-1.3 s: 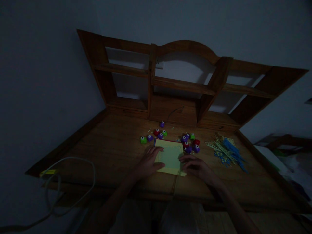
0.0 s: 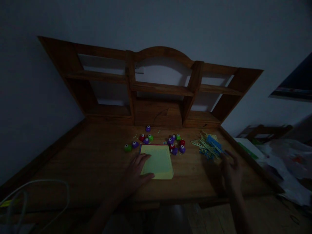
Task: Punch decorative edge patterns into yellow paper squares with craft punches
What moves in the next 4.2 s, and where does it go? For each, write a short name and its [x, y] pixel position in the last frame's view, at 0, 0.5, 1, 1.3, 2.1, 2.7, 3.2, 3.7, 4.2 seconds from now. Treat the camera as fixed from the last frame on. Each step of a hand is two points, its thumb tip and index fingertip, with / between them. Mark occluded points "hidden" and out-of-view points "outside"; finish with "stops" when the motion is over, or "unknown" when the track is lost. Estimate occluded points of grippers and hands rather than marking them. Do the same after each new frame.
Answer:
yellow paper square with punched edges: [156, 162] [156, 163] [134, 156] [119, 150] [177, 205] [220, 178] [206, 180] [203, 189] [198, 200]
left hand: [151, 174]/[151, 157] [152, 173]/[153, 165] unknown
right hand: [222, 155]/[223, 152] [178, 193]/[173, 187] [181, 187]/[177, 183] [183, 183]/[179, 183] [185, 209]/[182, 200] [220, 182]/[219, 181] [207, 187]/[205, 187] unknown

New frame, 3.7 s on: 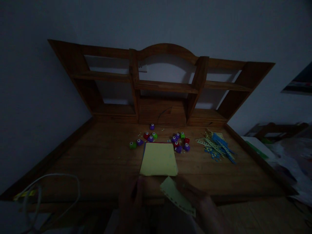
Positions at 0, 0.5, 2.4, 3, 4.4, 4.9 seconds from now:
yellow paper square with punched edges: [208, 187] [204, 198] [163, 145] [167, 140] [177, 155] [193, 153]
left hand: [142, 181]/[142, 179] [143, 181]/[144, 179] [150, 183]/[155, 172] [150, 182]/[155, 172] [150, 184]/[156, 172] [153, 178]/[154, 170]

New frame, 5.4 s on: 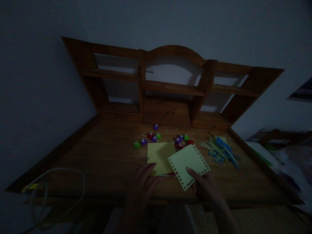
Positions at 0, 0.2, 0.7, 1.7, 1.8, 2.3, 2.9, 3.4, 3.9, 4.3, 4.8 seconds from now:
yellow paper square with punched edges: [188, 165] [177, 169] [167, 160] [161, 160] [161, 160] [159, 158] stops
left hand: [157, 176]/[155, 164] [161, 184]/[169, 172] [153, 185]/[162, 174] [151, 174]/[158, 170] [152, 174]/[158, 172] [158, 169]/[158, 172] [158, 167]/[156, 169] [157, 167]/[156, 168] [158, 171]/[156, 166] [163, 169]/[157, 164] [163, 169]/[155, 164]
right hand: [188, 170]/[192, 184] [179, 173]/[178, 180] [184, 162]/[185, 151] [173, 171]/[168, 165] [173, 171]/[168, 167] [168, 169]/[166, 169] [167, 166]/[166, 166] [167, 167]/[166, 165] [167, 169]/[169, 163] stops

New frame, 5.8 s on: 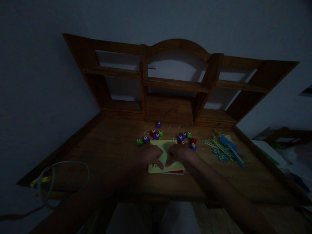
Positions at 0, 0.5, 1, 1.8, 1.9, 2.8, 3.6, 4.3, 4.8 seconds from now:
left hand: [163, 169]/[156, 161] [156, 171]/[156, 160] [159, 166]/[155, 157] [164, 164]/[156, 162] [161, 161]/[155, 162] [155, 181]/[163, 172] [150, 181]/[161, 173] [144, 183]/[154, 175] [164, 185]/[169, 174]
right hand: [167, 168]/[172, 158] [174, 169]/[176, 158] [181, 167]/[181, 161] [173, 158]/[166, 154] [175, 166]/[165, 160] [174, 179]/[166, 170] [182, 175]/[175, 168] [182, 175]/[177, 170] [182, 174]/[177, 170]

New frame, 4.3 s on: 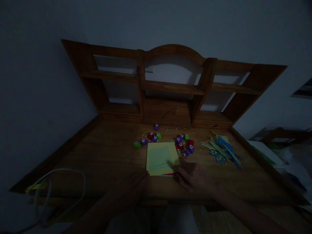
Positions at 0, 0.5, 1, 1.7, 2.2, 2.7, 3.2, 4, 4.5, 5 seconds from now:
left hand: [141, 186]/[151, 177] [161, 188]/[166, 176] [149, 189]/[155, 178] [149, 159]/[153, 157] [149, 163]/[152, 157] [149, 163]/[152, 156] [150, 164]/[152, 157] [151, 168]/[154, 158] stops
right hand: [180, 177]/[174, 172] [179, 176]/[175, 172] [179, 176]/[172, 169] [180, 167]/[180, 164] [157, 171]/[156, 165] [154, 173]/[152, 166] [152, 173]/[150, 168] [151, 173]/[151, 172] [152, 174]/[151, 172] [157, 174]/[154, 168]

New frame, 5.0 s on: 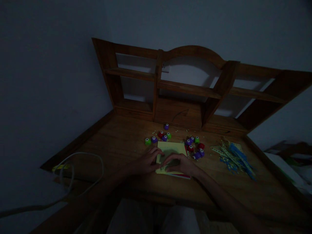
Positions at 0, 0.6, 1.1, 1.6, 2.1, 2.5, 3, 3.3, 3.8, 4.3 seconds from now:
punched yellow paper strip: hidden hidden hidden [166, 168] [168, 170] [168, 167] [171, 171] [176, 171] [173, 172] [176, 169]
left hand: [161, 166]/[165, 156] [161, 166]/[164, 157] [161, 166]/[165, 157] [161, 166]/[164, 156] [161, 167]/[165, 157] [161, 166]/[165, 157] [161, 167]/[165, 157] [162, 166]/[165, 157] [162, 177]/[174, 170] [165, 183]/[176, 169]
right hand: [168, 173]/[164, 166] [166, 173]/[165, 171] [168, 172]/[166, 168] [171, 175]/[168, 169] [171, 173]/[170, 171] [173, 173]/[171, 167] [176, 173]/[174, 172] [178, 173]/[174, 167] [178, 171]/[177, 169] [181, 172]/[178, 166]

